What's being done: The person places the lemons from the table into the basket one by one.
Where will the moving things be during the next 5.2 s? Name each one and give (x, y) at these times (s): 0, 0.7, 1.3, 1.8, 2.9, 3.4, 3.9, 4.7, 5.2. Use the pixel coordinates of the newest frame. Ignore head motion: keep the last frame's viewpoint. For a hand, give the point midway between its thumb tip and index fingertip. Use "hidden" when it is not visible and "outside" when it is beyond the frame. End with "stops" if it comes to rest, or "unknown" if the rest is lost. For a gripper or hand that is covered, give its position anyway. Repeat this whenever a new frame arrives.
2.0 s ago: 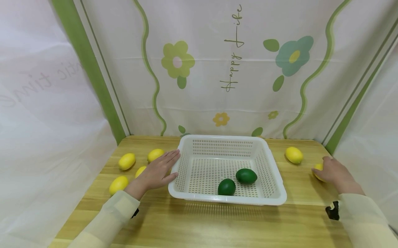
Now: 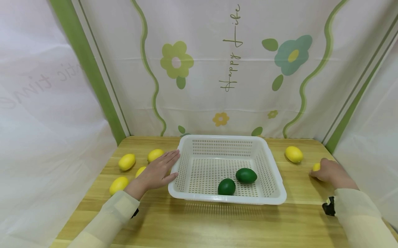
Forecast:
yellow lemon: (318, 169) (319, 163) (319, 158) (320, 155) (317, 148) (313, 145) (308, 142) (295, 139) (287, 139)
right hand: (320, 171) (320, 163) (320, 159) (323, 157) (319, 150) (316, 146) (311, 142) (296, 138) (288, 138)

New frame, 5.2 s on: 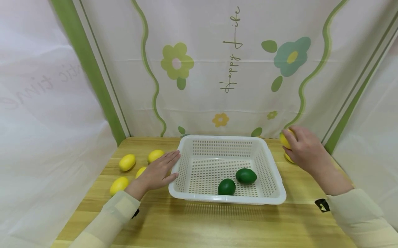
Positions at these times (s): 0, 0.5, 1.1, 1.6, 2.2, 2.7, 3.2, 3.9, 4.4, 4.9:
yellow lemon: (287, 139) (276, 141) (263, 145) (257, 151) (252, 155) (252, 157) (252, 159) (252, 161) (195, 169) (195, 169)
right hand: (287, 138) (277, 141) (262, 146) (256, 151) (251, 156) (250, 159) (251, 162) (251, 163) (252, 159) (254, 158)

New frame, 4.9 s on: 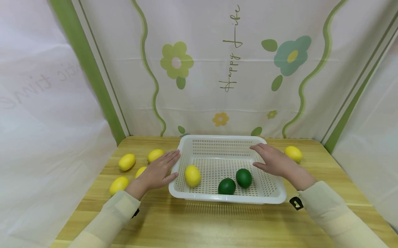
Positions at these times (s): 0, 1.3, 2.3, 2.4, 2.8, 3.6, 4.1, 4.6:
right hand: (253, 158) (272, 147) (294, 143) (295, 143) (297, 144) (294, 148) stops

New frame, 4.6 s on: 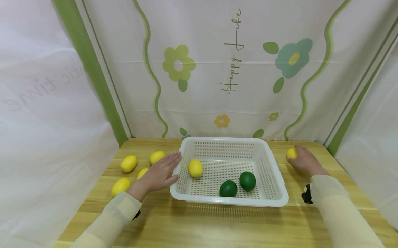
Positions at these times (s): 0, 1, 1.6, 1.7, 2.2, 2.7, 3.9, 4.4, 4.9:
yellow lemon: (293, 155) (293, 155) (292, 155) (292, 155) (294, 154) (295, 149) (298, 143) (296, 140) (296, 139)
right hand: (294, 152) (294, 154) (294, 155) (294, 155) (295, 153) (297, 150) (301, 145) (301, 142) (300, 140)

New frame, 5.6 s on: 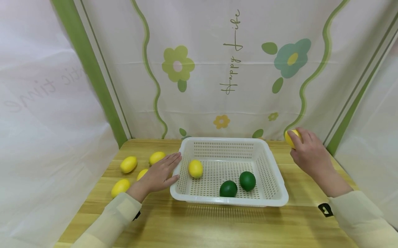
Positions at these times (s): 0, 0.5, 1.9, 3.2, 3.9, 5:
yellow lemon: (292, 138) (288, 139) (267, 152) (257, 172) (257, 175) (258, 181)
right hand: (297, 140) (291, 141) (268, 154) (257, 175) (255, 178) (256, 183)

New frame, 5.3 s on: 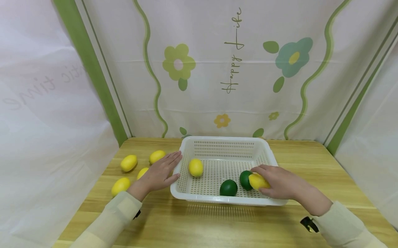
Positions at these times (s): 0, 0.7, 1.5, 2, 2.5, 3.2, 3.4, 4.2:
yellow lemon: (259, 182) (243, 182) stops
right hand: (257, 182) (259, 177) (260, 175) (262, 172) (270, 171) (279, 176) (279, 178) (280, 181)

